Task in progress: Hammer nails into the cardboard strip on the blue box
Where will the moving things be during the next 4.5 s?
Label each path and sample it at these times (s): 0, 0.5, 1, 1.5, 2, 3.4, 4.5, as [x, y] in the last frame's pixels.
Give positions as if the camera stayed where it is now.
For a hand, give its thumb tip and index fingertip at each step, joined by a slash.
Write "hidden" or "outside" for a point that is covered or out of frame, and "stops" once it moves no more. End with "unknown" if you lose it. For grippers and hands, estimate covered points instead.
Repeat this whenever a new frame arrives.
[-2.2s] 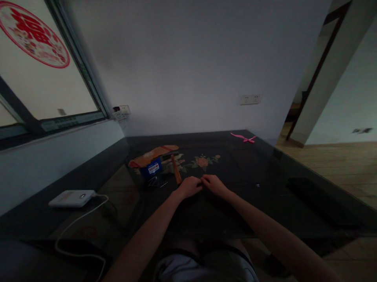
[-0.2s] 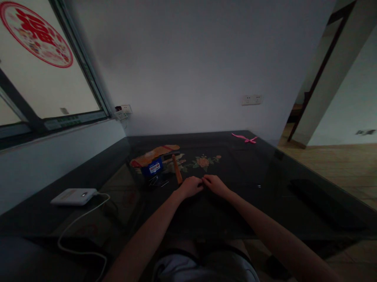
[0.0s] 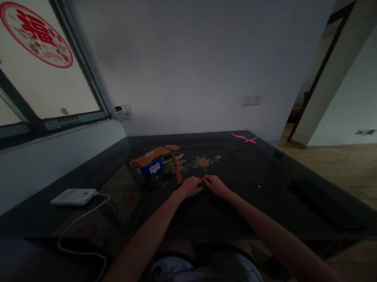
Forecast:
wooden-handled hammer: [177, 168] [177, 168] [177, 168] [177, 168] [177, 168] [196, 170] [231, 181]
brown cardboard strip with red stripes: [154, 155] [154, 155] [154, 155] [154, 155] [155, 153] [156, 153] [190, 151]
blue box: [154, 168] [154, 168] [154, 168] [154, 168] [153, 168] [153, 168] [182, 169]
left hand: [202, 187]/[202, 188] [202, 187]/[202, 188] [202, 187]/[202, 188] [192, 168]/[192, 171] [159, 158]/[152, 150] [158, 166]/[153, 151] [186, 172]/[186, 153]
right hand: [203, 179]/[205, 186] [203, 180]/[206, 185] [203, 179]/[205, 185] [202, 177]/[207, 185] [197, 182]/[201, 188] [200, 176]/[195, 169] [231, 185]/[227, 176]

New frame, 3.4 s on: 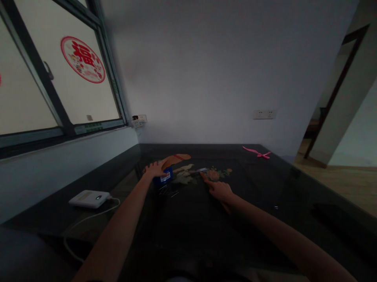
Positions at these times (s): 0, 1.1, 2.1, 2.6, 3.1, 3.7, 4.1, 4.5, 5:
wooden-handled hammer: [209, 183] [246, 198] [249, 203] stops
brown cardboard strip with red stripes: [167, 162] [202, 163] [219, 179] stops
blue box: [164, 177] [194, 181] [207, 192] stops
left hand: [169, 175]/[165, 160] [198, 184]/[198, 164] [173, 178]/[173, 175] [179, 198]/[183, 189] [186, 220]/[196, 205] [223, 231]/[233, 214] [211, 208]/[219, 207] [210, 209]/[216, 210] [210, 216]/[209, 213]
right hand: [211, 190]/[205, 182] [245, 203]/[240, 193] [246, 203]/[241, 192] stops

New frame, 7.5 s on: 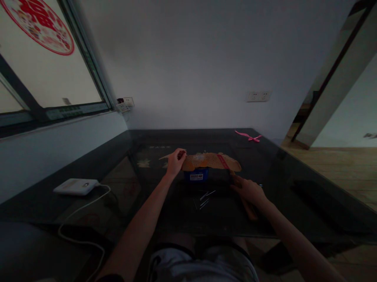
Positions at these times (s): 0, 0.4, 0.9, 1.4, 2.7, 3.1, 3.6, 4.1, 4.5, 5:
wooden-handled hammer: [238, 185] [238, 185] [238, 185] [239, 185] [249, 150] [223, 154] [208, 159] [210, 156] [208, 162] [208, 161]
right hand: [232, 185]/[232, 175] [233, 185]/[232, 175] [231, 185]/[233, 175] [232, 185]/[232, 175] [248, 163]/[247, 153] [219, 163]/[215, 155] [206, 165]/[202, 159] [208, 167]/[203, 158] [206, 171]/[201, 163] [206, 171]/[201, 163]

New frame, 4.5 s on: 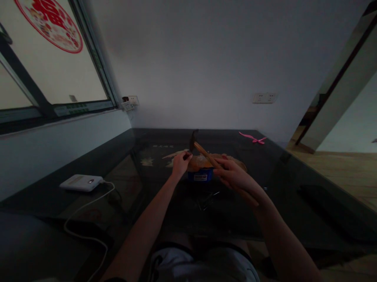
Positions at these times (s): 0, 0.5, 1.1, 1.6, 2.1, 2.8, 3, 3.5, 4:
wooden-handled hammer: [214, 163] [214, 162] [224, 157] [225, 160] [227, 160] [227, 160] [224, 160] stops
left hand: [191, 156]/[192, 157] [191, 156]/[192, 156] [190, 156]/[191, 152] [206, 186]/[209, 186] [198, 208]/[199, 207] [192, 157]/[192, 156] [192, 145]/[192, 145] [194, 152]/[194, 152] [194, 155]/[194, 154]
right hand: [212, 172]/[206, 164] [212, 172]/[206, 164] [224, 163]/[218, 153] [221, 165]/[218, 155] [223, 163]/[221, 154] [222, 164]/[220, 156] [220, 165]/[218, 157] [217, 166]/[216, 160] [217, 167]/[214, 158]

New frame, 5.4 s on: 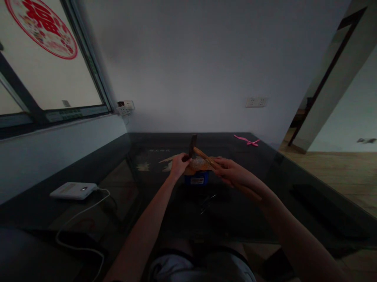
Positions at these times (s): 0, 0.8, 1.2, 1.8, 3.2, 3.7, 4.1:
wooden-handled hammer: [214, 164] [214, 163] [209, 164] [209, 165] [222, 161] stops
right hand: [215, 172]/[206, 163] [213, 171]/[206, 162] [209, 173]/[200, 162] [208, 173]/[200, 164] [221, 169]/[217, 158] stops

